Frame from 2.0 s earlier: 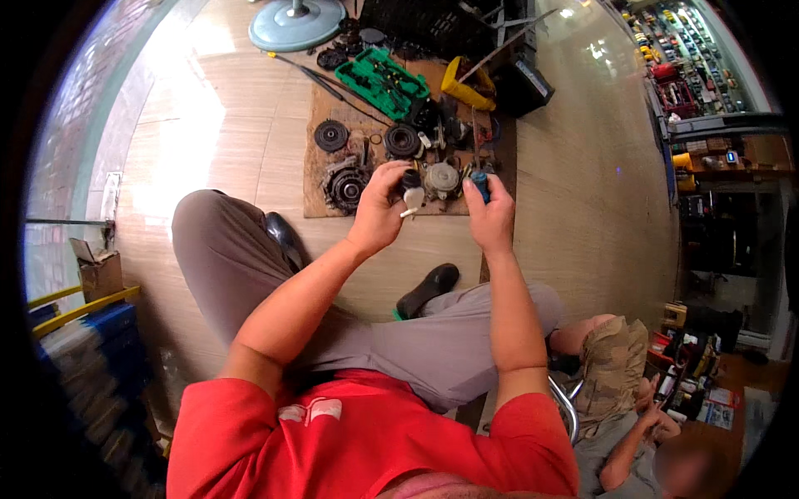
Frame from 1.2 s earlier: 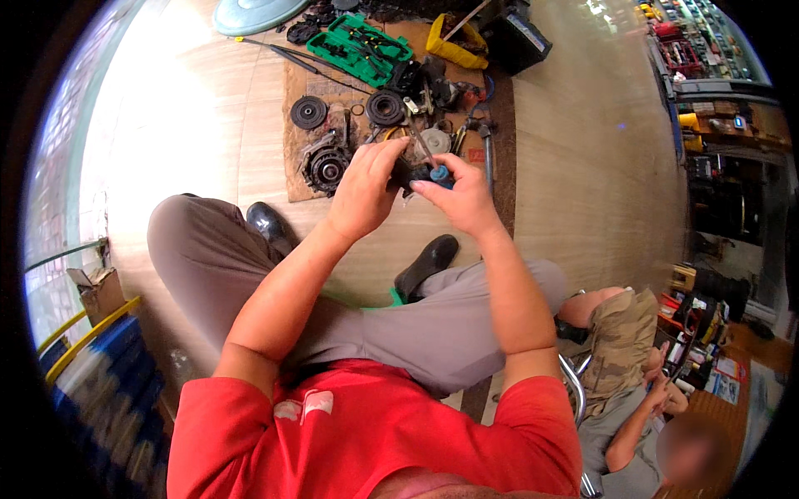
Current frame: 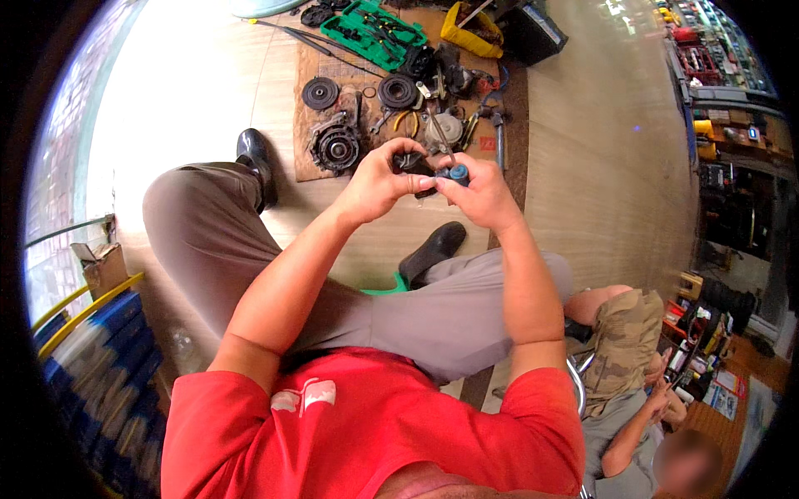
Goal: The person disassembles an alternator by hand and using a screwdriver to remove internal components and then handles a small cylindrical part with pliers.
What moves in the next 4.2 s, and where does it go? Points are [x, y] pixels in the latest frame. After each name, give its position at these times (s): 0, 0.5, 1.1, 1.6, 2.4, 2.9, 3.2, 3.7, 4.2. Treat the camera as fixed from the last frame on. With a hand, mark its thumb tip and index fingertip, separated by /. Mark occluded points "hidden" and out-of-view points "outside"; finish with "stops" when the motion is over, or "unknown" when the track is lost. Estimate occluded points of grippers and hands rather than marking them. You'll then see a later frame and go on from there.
black cylindrical pump with white cap: [416, 168] [414, 174] [425, 166] [396, 142] [385, 132] [377, 123] [377, 123] [388, 135] [391, 141]
blue-handled screwdriver: [454, 165] [460, 156] [455, 143] [444, 133] [433, 163] [410, 159] [411, 159] [427, 160] [435, 163]
left hand: [432, 182]/[424, 157] [420, 166]/[419, 153] [410, 178]/[425, 142] [381, 126]/[395, 123] [387, 138]/[380, 113] [387, 123]/[370, 108] [392, 122]/[370, 111] [388, 128]/[377, 111] [386, 134]/[388, 114]
right hand: [438, 184]/[442, 173] [439, 167]/[436, 173] [436, 143]/[436, 162] [440, 138]/[427, 139] [438, 175]/[430, 151] [404, 171]/[407, 143] [403, 172]/[407, 145] [426, 176]/[417, 141] [434, 177]/[423, 140]

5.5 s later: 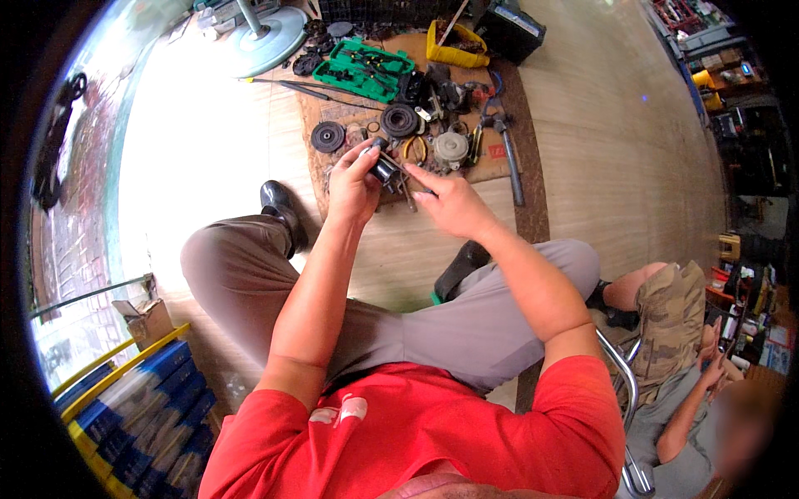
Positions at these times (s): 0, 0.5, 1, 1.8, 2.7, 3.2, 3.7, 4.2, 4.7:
black cylindrical pump with white cap: [383, 166] [400, 166] [413, 175] [413, 180] [426, 174] [428, 166] [199, 130] [213, 148] [346, 121]
blue-handled screwdriver: [416, 181] [474, 163] [455, 168] [455, 171] [458, 198] [470, 170] [507, 176] [301, 57] [453, 150]
left hand: [374, 149]/[374, 138] [419, 174]/[401, 156] [434, 187]/[414, 160] [434, 193]/[424, 173] [443, 194]/[426, 165] [440, 185]/[429, 161] [238, 131]/[180, 114] [238, 137]/[196, 127] [374, 133]/[349, 107]
right hand: [417, 198]/[411, 171] [451, 170]/[449, 163] [431, 180]/[431, 167] [433, 179]/[430, 176] [439, 172]/[437, 166] [456, 151]/[447, 151] [488, 140]/[491, 144] [292, 72]/[289, 75] [438, 144]/[436, 129]

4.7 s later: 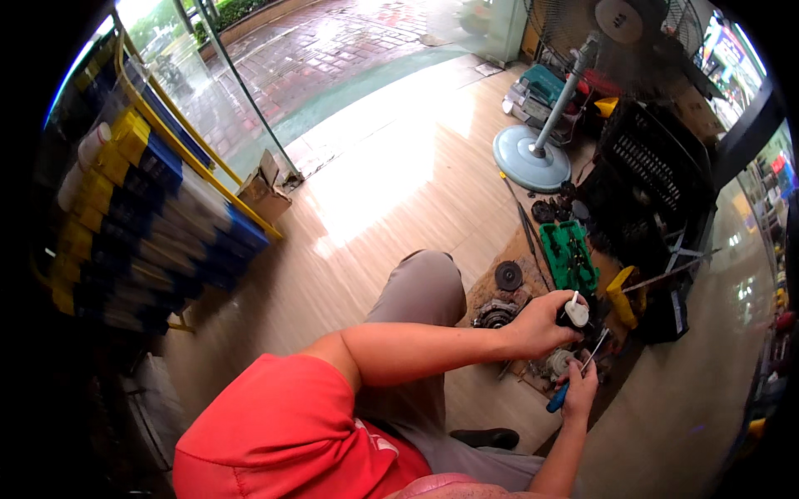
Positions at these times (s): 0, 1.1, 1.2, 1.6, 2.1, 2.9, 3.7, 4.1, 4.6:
black cylindrical pump with white cap: [573, 314] [557, 356] [548, 347] [546, 343] [542, 344] [531, 342] [527, 332] [538, 332] [539, 330]
blue-handled screwdriver: [578, 374] [577, 390] [573, 384] [562, 389] [561, 390] [561, 388] [544, 381] [564, 379] [560, 381]
left hand: [577, 336]/[582, 309] [555, 378]/[559, 356] [553, 372]/[554, 355] [553, 366]/[546, 365] [549, 364]/[539, 362] [531, 362]/[530, 351] [523, 352]/[522, 346] [540, 321]/[545, 337] [541, 314]/[551, 336]
right hand: [576, 363]/[582, 352] [572, 386]/[587, 370] [568, 384]/[585, 366] [550, 394]/[571, 370] [551, 400]/[565, 373] [559, 405]/[564, 381] [539, 397]/[548, 372] [558, 387]/[569, 373] [556, 387]/[566, 373]

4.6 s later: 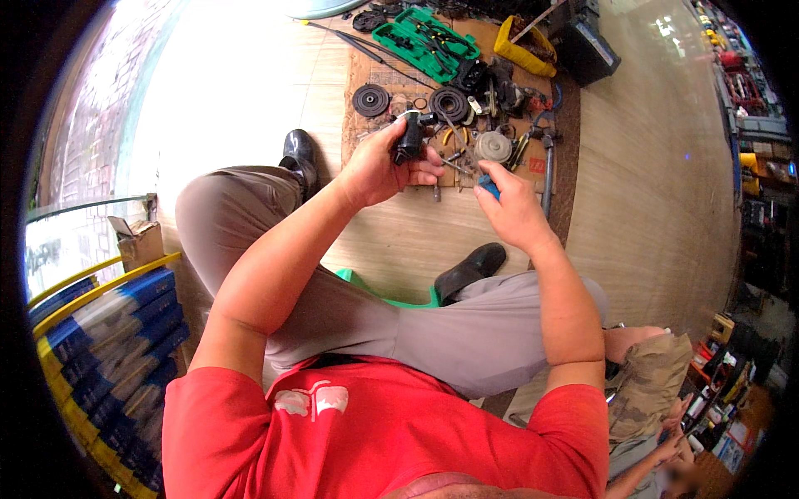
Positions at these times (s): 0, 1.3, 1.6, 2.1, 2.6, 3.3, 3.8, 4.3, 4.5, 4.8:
black cylindrical pump with white cap: [409, 137] [458, 144] [468, 162] [454, 173] [441, 163] [434, 158] [434, 149] [429, 143] stops
blue-handled screwdriver: [481, 178] [502, 173] [512, 177] [494, 174] [502, 176] [501, 176] [499, 178] [495, 187] stops
left hand: [399, 118]/[430, 134] [453, 146]/[453, 128] [443, 155]/[445, 140] [459, 188]/[460, 174] [445, 153]/[455, 158] [439, 152]/[453, 150] [435, 147]/[448, 138] [440, 153]/[445, 135] [447, 163]/[448, 138] [447, 161]/[438, 137]
right hand: [479, 188]/[482, 165] [477, 178]/[480, 174] [495, 184]/[498, 178] [476, 183]/[478, 174] [489, 184]/[493, 154] [500, 190]/[498, 159] [499, 193]/[496, 163] [497, 202]/[492, 174] stops

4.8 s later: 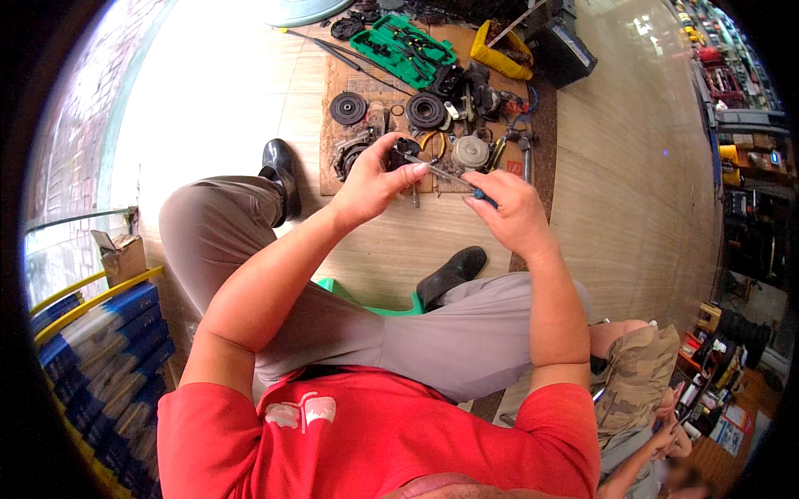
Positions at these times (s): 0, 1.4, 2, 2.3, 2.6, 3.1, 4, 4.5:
black cylindrical pump with white cap: [403, 153] [400, 151] [417, 171] [425, 181] [433, 183] [441, 177] [453, 168] [451, 169]
blue-handled screwdriver: [472, 188] [450, 190] [460, 188] [461, 187] [467, 182] [473, 178] [477, 176] [481, 176]
left hand: [424, 167]/[415, 143] [414, 162]/[402, 138] [428, 192]/[421, 158] [430, 197]/[424, 168] [435, 202]/[429, 170] [430, 196]/[423, 156] [434, 189]/[432, 148] [429, 185]/[424, 140]
right hand: [472, 203]/[471, 177] [442, 200]/[440, 184] [441, 201]/[446, 188] [437, 204]/[447, 175] [443, 198]/[448, 173] [455, 187]/[453, 164] [481, 161]/[463, 169] [477, 168]/[466, 162]

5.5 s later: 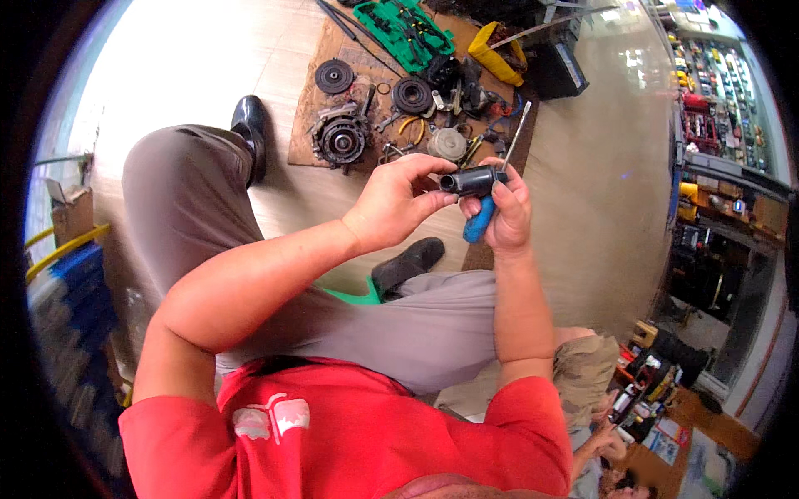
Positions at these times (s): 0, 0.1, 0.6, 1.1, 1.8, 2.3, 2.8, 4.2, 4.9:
black cylindrical pump with white cap: [471, 182] [472, 183] [476, 187] [480, 204] [460, 191] [454, 194] stops
blue-handled screwdriver: [497, 182] [496, 181] [492, 175] [486, 169] [472, 168] [465, 176] [465, 177] [479, 172] [481, 172]
left hand: [446, 198]/[452, 170] [451, 205]/[456, 174] [456, 218]/[459, 184] [458, 233]/[466, 206] [448, 223]/[448, 193] [446, 234]/[441, 198] [443, 246]/[440, 202] [447, 224]/[444, 192] [434, 182]/[445, 185]
right hand: [498, 186]/[485, 161] [502, 184]/[484, 163] [505, 177]/[476, 161] [503, 184]/[468, 182] [468, 167]/[455, 161] [458, 169]/[447, 166] [457, 181]/[450, 171] [466, 170]/[466, 166] [477, 177]/[463, 161]

